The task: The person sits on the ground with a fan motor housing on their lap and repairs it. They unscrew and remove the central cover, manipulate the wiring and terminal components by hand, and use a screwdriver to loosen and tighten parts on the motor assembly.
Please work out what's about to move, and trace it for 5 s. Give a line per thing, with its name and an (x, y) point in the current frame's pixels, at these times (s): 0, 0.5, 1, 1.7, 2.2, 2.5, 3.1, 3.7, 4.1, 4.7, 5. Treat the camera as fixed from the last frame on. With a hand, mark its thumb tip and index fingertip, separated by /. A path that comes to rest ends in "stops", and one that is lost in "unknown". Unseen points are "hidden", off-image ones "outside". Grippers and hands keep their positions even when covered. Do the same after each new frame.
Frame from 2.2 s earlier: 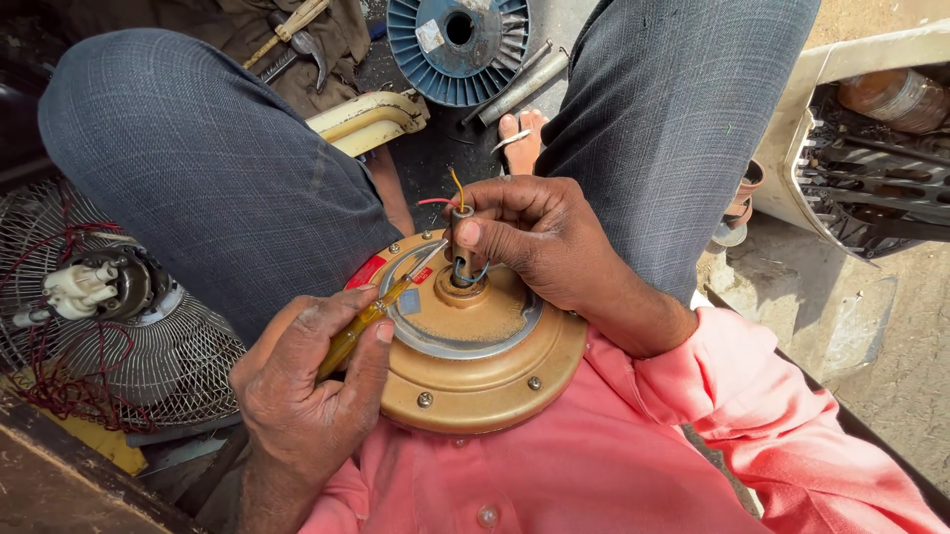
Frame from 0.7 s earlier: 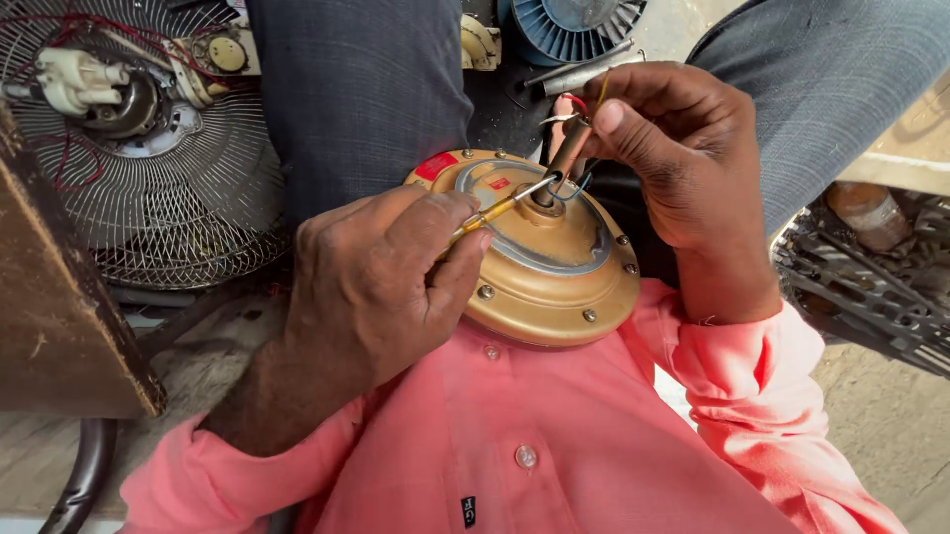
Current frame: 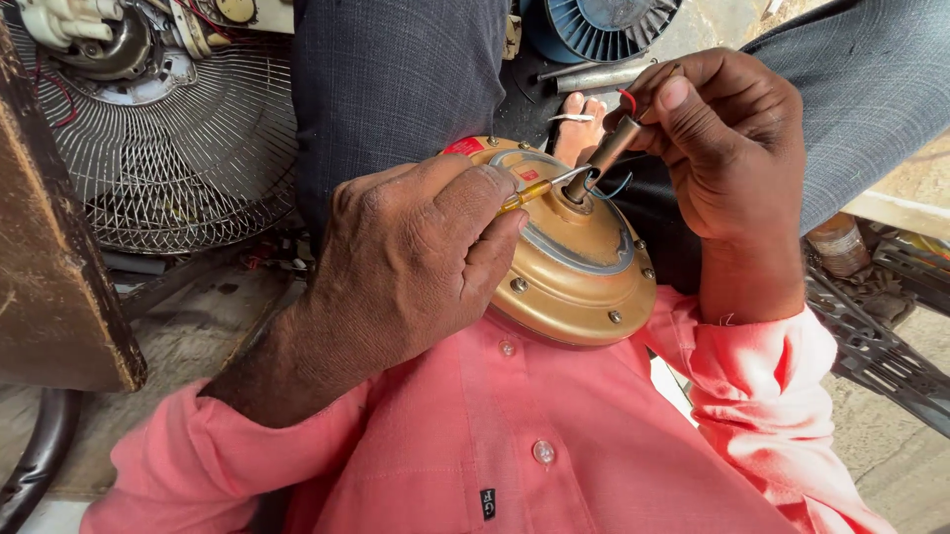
gold ceiling fan motor with shaft and wires: (549, 240) (541, 237) (549, 234) (558, 227) (571, 241) (582, 232) (557, 210) (559, 212) (561, 211) (557, 213) (566, 214)
yellow-handled screwdriver: (512, 203) (523, 203) (527, 200) (536, 196) (552, 78) (635, 89) (573, 14) (590, 11) (579, 13) outside (549, 105)
left hand: (522, 220)/(513, 173) (534, 222)/(519, 183) (535, 220)/(508, 201) (540, 219)/(536, 196) (544, 119)/(535, 60) (646, 104)/(652, 68) (598, 55)/(604, 11) (603, 41)/outside (592, 40)/outside (573, 30)/outside (539, 125)/(557, 63)
right hand: (676, 85)/(660, 98) (654, 100)/(645, 120) (659, 92)/(648, 108) (606, 179)/(606, 130) (649, 142)/(644, 87) (678, 105)/(677, 88) (689, 86)/(686, 82) (702, 63)/(686, 66) (710, 45)/(706, 65) (638, 108)/(613, 62) (631, 115)/(608, 81)

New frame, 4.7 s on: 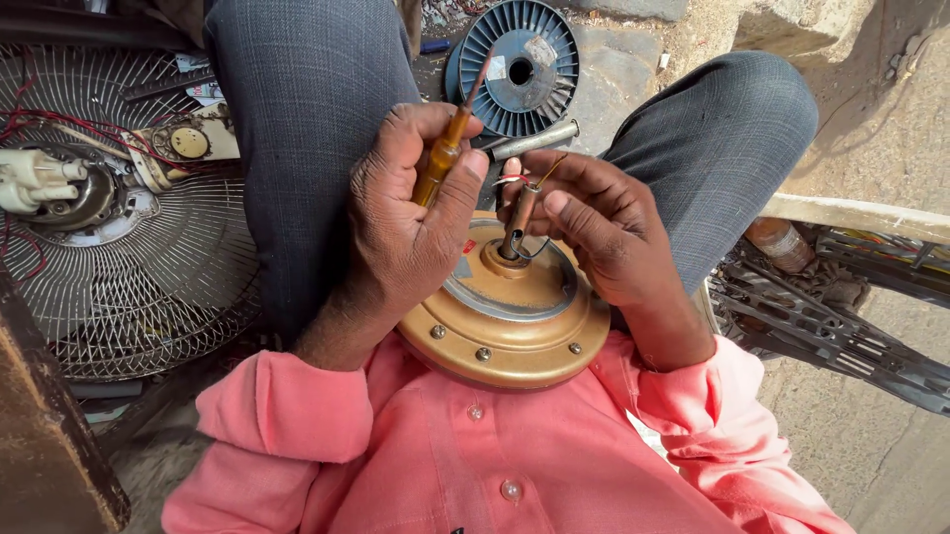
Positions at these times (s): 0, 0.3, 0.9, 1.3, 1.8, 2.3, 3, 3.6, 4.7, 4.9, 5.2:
yellow-handled screwdriver: (450, 139) (467, 224) (480, 288) (490, 281) (480, 272) (473, 273) (479, 296) (489, 288) (471, 270) stops
left hand: (474, 161)/(466, 137) (462, 240)/(465, 192) (485, 309)/(466, 289) (497, 298)/(476, 295) (486, 290)/(476, 258) (477, 286)/(474, 257) (483, 325)/(484, 278) (498, 331)/(486, 320) (463, 291)/(467, 261) (452, 288)/(471, 250) (454, 284)/(468, 252)
right hand: (550, 199)/(522, 162) (547, 204)/(524, 175) (549, 193)/(529, 177) (546, 194)/(532, 178) (546, 201)/(530, 179) (544, 207)/(530, 185) (542, 189)/(529, 171) (546, 190)/(533, 181) (538, 212)/(523, 184) (544, 218)/(528, 196) (539, 225)/(523, 204)

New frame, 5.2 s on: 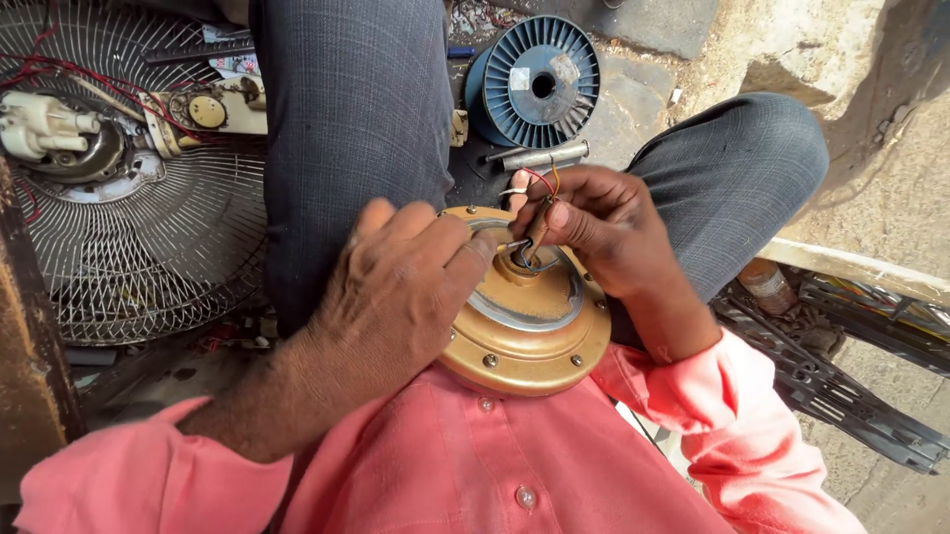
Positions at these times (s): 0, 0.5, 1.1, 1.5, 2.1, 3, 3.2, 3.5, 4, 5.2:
yellow-handled screwdriver: (487, 252) (496, 263) (498, 271) (496, 269) (489, 271) (479, 258) (479, 249) (468, 257) (469, 241) (466, 263)
left hand: (468, 268)/(485, 238) (490, 305)/(486, 248) (486, 310)/(487, 254) (485, 307)/(488, 255) (489, 288)/(483, 249) (462, 276)/(474, 244) (465, 262)/(477, 241) (470, 272)/(452, 261) (452, 250)/(443, 252) (454, 280)/(462, 236)
right hand: (555, 222)/(539, 202) (546, 208)/(527, 197) (548, 209)/(527, 195) (544, 210)/(526, 193) (547, 209)/(525, 195) (546, 207)/(523, 196) (549, 207)/(528, 196) (538, 202)/(522, 202) (539, 201)/(518, 199) (547, 197)/(515, 197)

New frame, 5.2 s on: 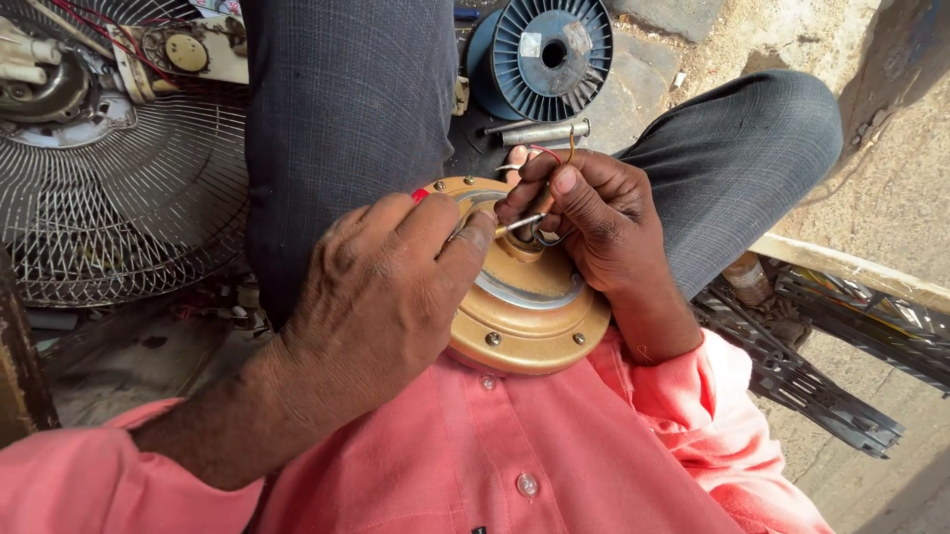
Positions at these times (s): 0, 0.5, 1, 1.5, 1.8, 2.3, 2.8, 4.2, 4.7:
yellow-handled screwdriver: (481, 237) (498, 247) (511, 233) (509, 227) (501, 217) (510, 231) (503, 202) (494, 206) (509, 205)
left hand: (466, 254)/(479, 207) (481, 280)/(488, 226) (491, 261)/(509, 221) (494, 251)/(498, 208) (486, 237)/(495, 216) (495, 267)/(490, 217) (479, 215)/(477, 209) (478, 209)/(478, 205) (480, 224)/(464, 220)

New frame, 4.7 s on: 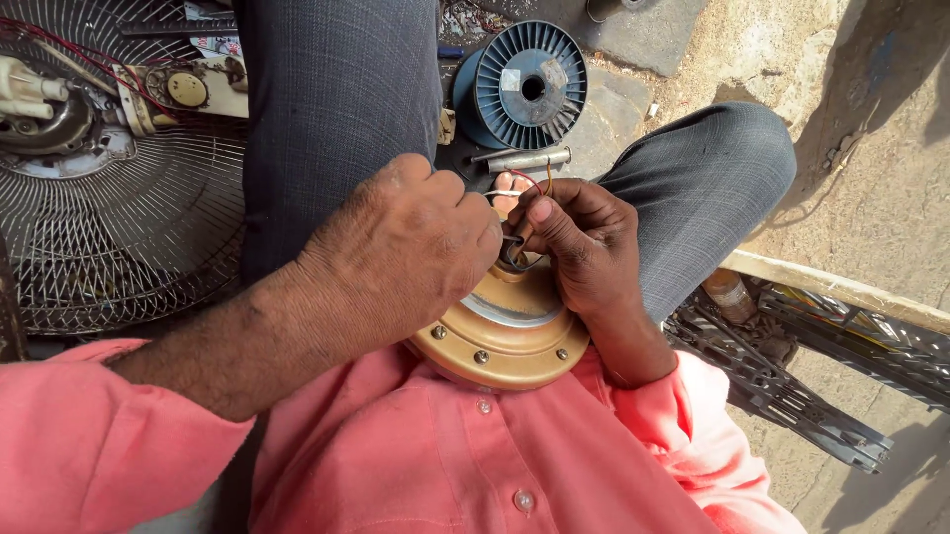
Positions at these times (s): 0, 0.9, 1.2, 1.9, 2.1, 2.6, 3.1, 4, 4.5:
gold ceiling fan motor with shaft and wires: (496, 297) (498, 294) (490, 301) (489, 301) (490, 298) (498, 291) (521, 276) (528, 269) (529, 267)
yellow-handled screwdriver: (493, 236) (484, 233) (495, 238) (482, 225) (481, 233) (478, 226) (504, 242) (518, 234) (511, 241)
left hand: (467, 253)/(453, 250) (456, 243)/(450, 238) (461, 236)/(447, 236) (477, 230)/(463, 221) (462, 247)/(446, 232) (482, 242)/(459, 231) (487, 256)/(490, 241) (505, 265)/(521, 226) (483, 269)/(508, 225)
right hand: (542, 206)/(528, 202) (547, 200)/(530, 197) (539, 209)/(525, 206) (541, 207)/(524, 201) (546, 205)/(523, 196) (547, 205)/(524, 195) (561, 219)/(530, 206) (559, 250)/(564, 230) (565, 252)/(571, 247)

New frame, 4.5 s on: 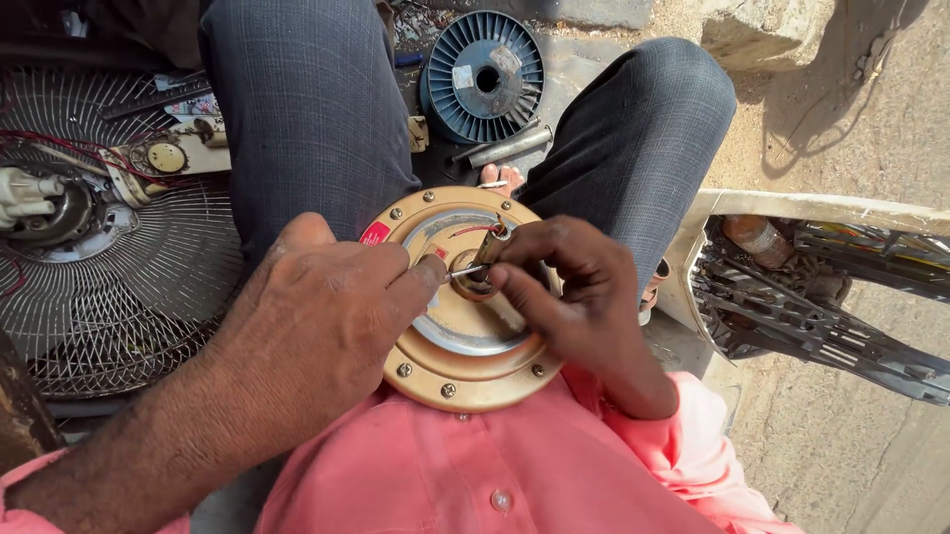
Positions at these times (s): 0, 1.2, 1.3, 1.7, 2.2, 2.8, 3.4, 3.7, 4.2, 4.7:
gold ceiling fan motor with shaft and wires: (465, 297) (478, 301) (479, 301) (487, 300) (488, 302) (483, 296) (475, 288) (480, 294) (480, 299) (480, 310)
yellow-handled screwdriver: (433, 279) (424, 267) (430, 268) (400, 267) (440, 276) (411, 299) (431, 299) (459, 291) (468, 283) (454, 208)
left hand: (409, 315)/(428, 263) (396, 264)/(445, 253) (404, 272)/(447, 254) (419, 293)/(429, 261) (426, 296)/(410, 293) (428, 325)/(435, 284) (442, 319)/(453, 273) (455, 330)/(468, 279) (429, 336)/(478, 266) (493, 222)/(486, 183)
right hand: (500, 273)/(505, 266) (511, 237)/(520, 223) (512, 241)/(516, 227) (512, 241)/(523, 224) (509, 257)/(511, 236) (501, 263)/(485, 235) (507, 270)/(512, 251) (506, 290)/(511, 271) (503, 296)/(508, 279) (502, 284)/(511, 272)

